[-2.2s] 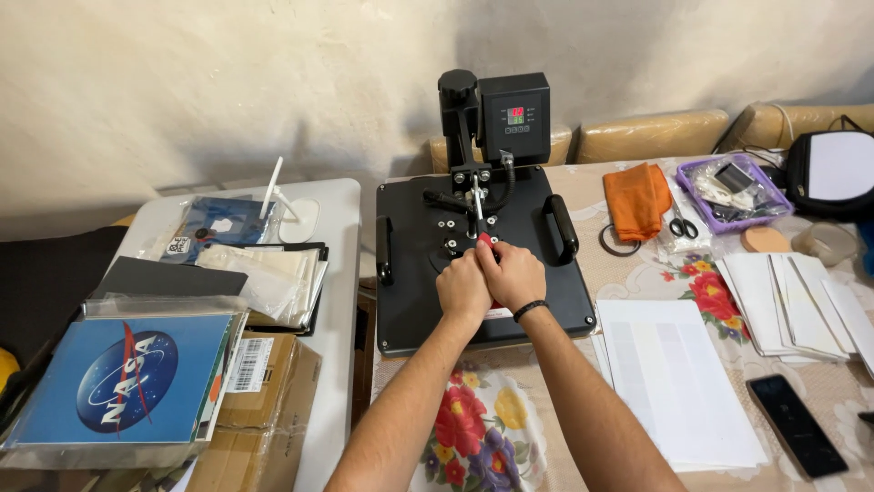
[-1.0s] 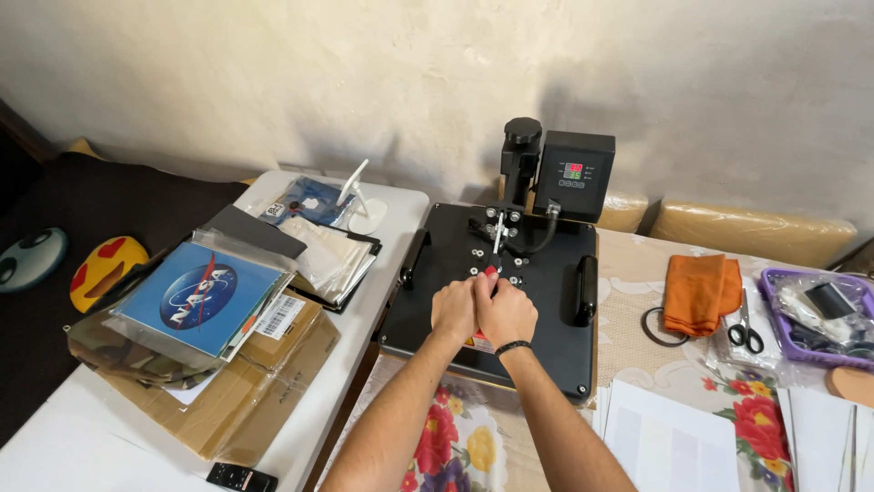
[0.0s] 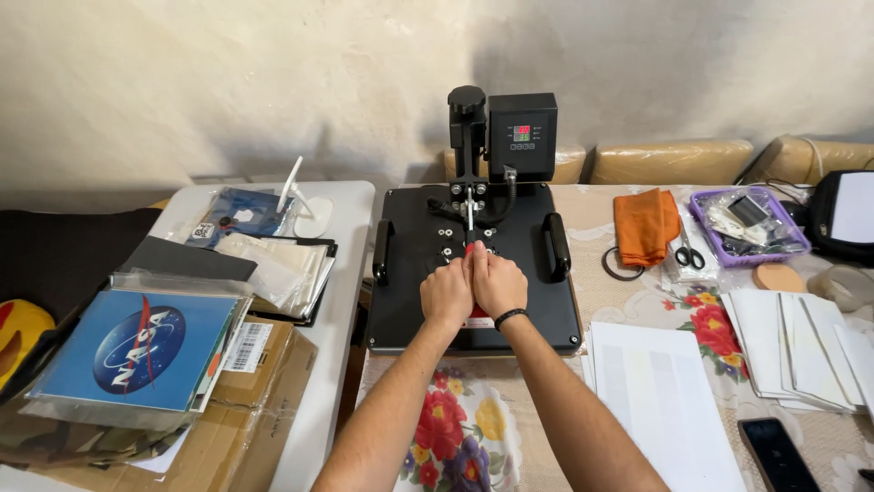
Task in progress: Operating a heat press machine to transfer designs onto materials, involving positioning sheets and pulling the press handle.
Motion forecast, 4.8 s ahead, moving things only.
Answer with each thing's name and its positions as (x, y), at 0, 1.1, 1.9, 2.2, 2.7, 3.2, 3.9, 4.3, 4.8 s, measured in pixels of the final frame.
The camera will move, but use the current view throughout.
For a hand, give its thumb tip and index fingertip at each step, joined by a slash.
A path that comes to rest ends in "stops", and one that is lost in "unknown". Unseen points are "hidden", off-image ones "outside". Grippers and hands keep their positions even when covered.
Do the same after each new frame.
left hand: (470, 255)/(465, 276) (469, 267)/(467, 279) (470, 273)/(467, 275) stops

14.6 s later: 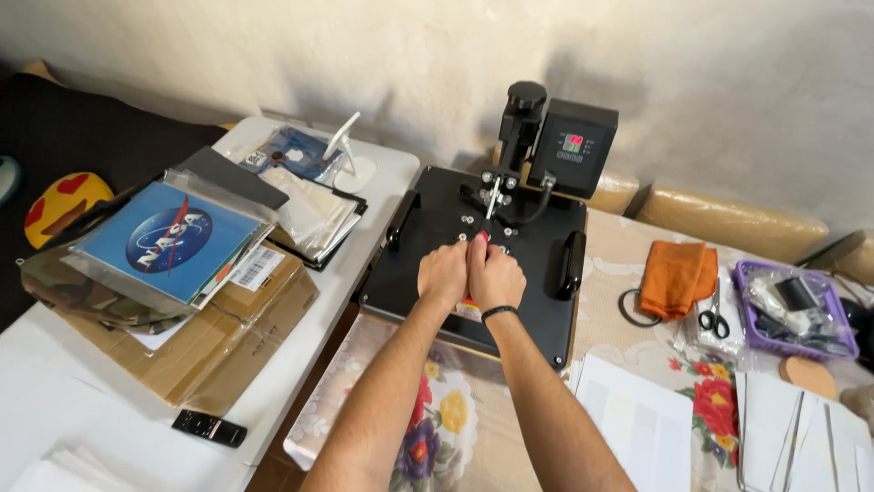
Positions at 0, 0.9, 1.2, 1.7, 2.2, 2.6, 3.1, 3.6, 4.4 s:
left hand: (465, 253)/(468, 261) (469, 257)/(471, 260) (469, 256)/(470, 260) (474, 249)/(474, 257) (472, 248)/(472, 259) (463, 241)/(458, 262) (356, 383)/(343, 356) (380, 292)/(380, 276) (470, 246)/(459, 271)

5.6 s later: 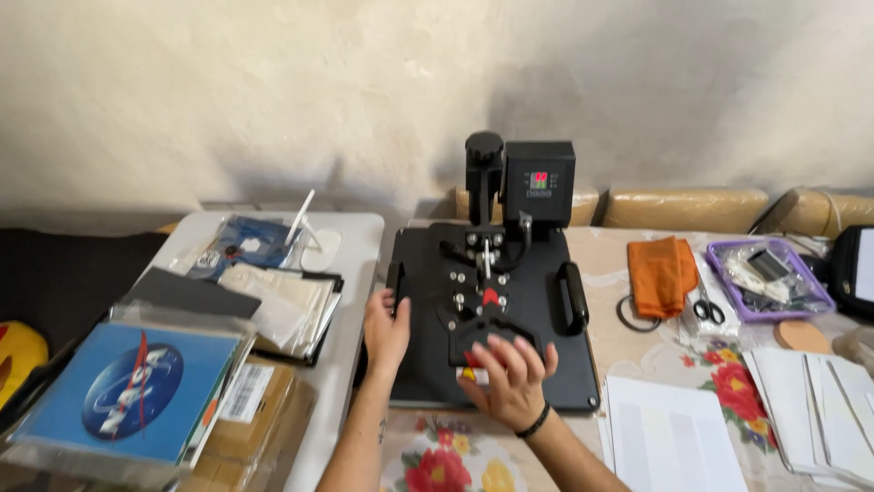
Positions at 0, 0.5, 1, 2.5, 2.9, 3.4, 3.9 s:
black swing-away heat press: (485, 307) (487, 313) (482, 297) (554, 295) (582, 250) (584, 239) (584, 239)
brown protective Teflon sheet: hidden hidden hidden (486, 321) (486, 321) (486, 321) (484, 349)
left hand: (404, 301)/(392, 294) (396, 281)/(384, 268) (396, 277)/(386, 262) (527, 309)/(476, 311) (609, 264)/(580, 289) (567, 358)/(555, 326) (367, 439)/(400, 404)

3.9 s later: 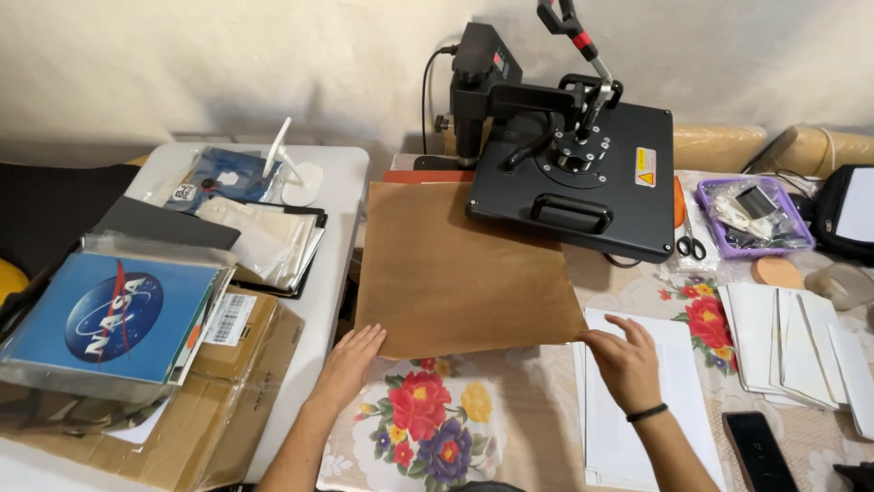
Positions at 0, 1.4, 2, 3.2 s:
brown protective Teflon sheet: (464, 271) (475, 401) (468, 406) (468, 406)
white transfer sheet: hidden (470, 241) (469, 243) (43, 416)
left hand: (352, 359)/(384, 327) (387, 443)/(396, 410) (382, 234)/(378, 249) outside
right hand: (589, 339)/(582, 335) (573, 413)/(565, 399) (513, 258)/(528, 259) (458, 303)/(461, 294)

